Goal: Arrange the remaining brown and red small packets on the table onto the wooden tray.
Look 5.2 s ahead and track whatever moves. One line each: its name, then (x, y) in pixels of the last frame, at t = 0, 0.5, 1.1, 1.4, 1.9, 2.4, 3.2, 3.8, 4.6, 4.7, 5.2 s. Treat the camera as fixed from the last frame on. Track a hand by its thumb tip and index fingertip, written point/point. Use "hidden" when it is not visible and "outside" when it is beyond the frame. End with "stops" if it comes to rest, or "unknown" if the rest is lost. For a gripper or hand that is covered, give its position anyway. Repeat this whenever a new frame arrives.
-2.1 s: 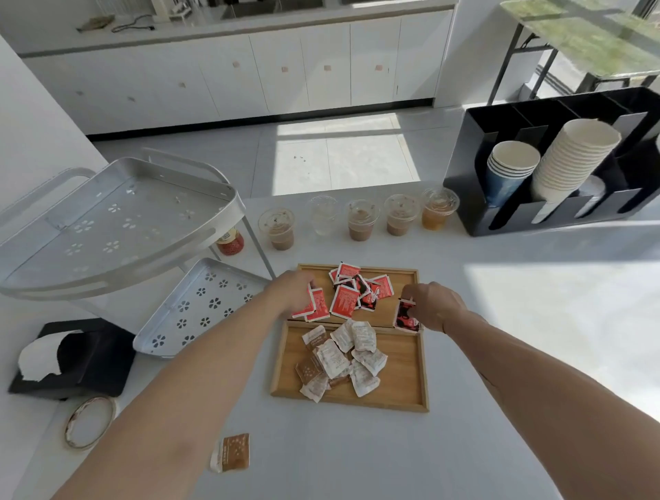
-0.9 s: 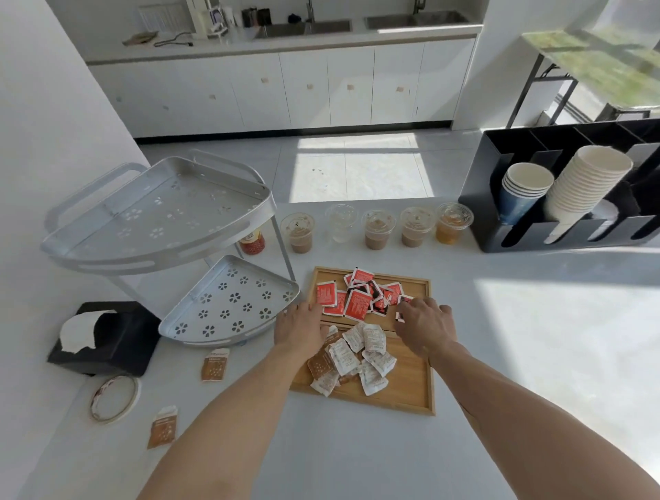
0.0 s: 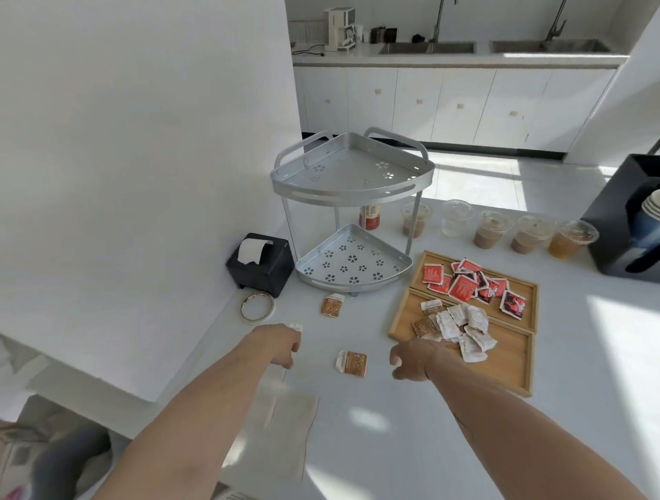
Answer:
brown and white packet: (295, 331) (295, 331) (293, 339) (309, 323) (334, 307) (331, 316) (405, 353) (469, 349) (478, 344) (473, 341) (473, 341)
brown and white packet: (332, 305) (332, 305) (332, 305) (332, 305) (332, 305) (333, 311) (410, 348) (469, 341) hidden hidden hidden
brown and white packet: (352, 363) (352, 363) (344, 363) (354, 367) (370, 350) (376, 363) (492, 394) (514, 361) (504, 354) stops
left hand: (288, 363)/(291, 346) (272, 334)/(280, 325) (286, 339)/(298, 330) (310, 323)/(305, 319) (334, 308)/(332, 304) (331, 317)/(327, 306) (405, 349)/(413, 341) (467, 337)/(474, 328) (472, 336)/(468, 315) (467, 337)/(460, 314) (349, 366)/(345, 350)
right hand: (393, 369)/(389, 358) (359, 357)/(356, 345) (350, 367)/(350, 352) (350, 366)/(355, 358) (377, 343)/(373, 338) (388, 360)/(380, 352) (514, 400)/(493, 387) (521, 353)/(508, 350) (511, 346)/(511, 337) (505, 349)/(509, 342) (409, 368)/(413, 363)

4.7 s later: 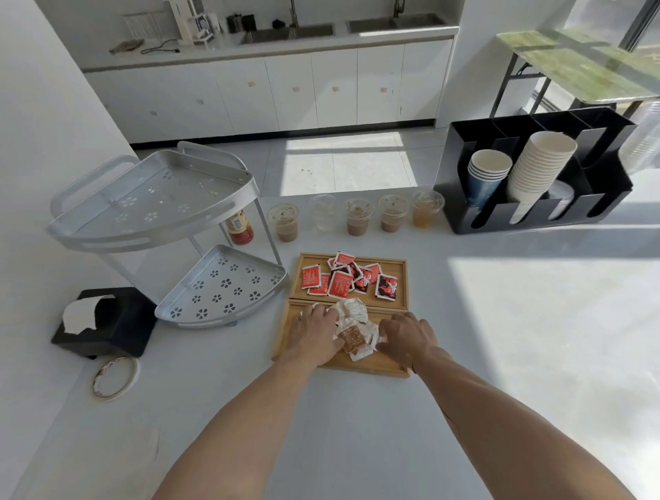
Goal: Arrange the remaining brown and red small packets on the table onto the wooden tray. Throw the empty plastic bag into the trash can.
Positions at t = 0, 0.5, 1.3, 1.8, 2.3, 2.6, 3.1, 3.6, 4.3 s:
clear zip plastic bag: (147, 481) (147, 481) (147, 481) (147, 481) (122, 493) outside outside outside outside
clear zip plastic bag: outside outside outside outside (217, 493) outside outside outside outside
left hand: (343, 338)/(335, 316) (220, 418)/(218, 399) outside/(62, 463) (81, 479)/(98, 434) outside/(57, 493) outside outside outside outside
right hand: (378, 340)/(383, 330) (283, 398)/(291, 387) (162, 489)/(174, 443) (174, 482)/(175, 451) (186, 455)/(189, 457) (135, 470)/(141, 471) outside outside outside

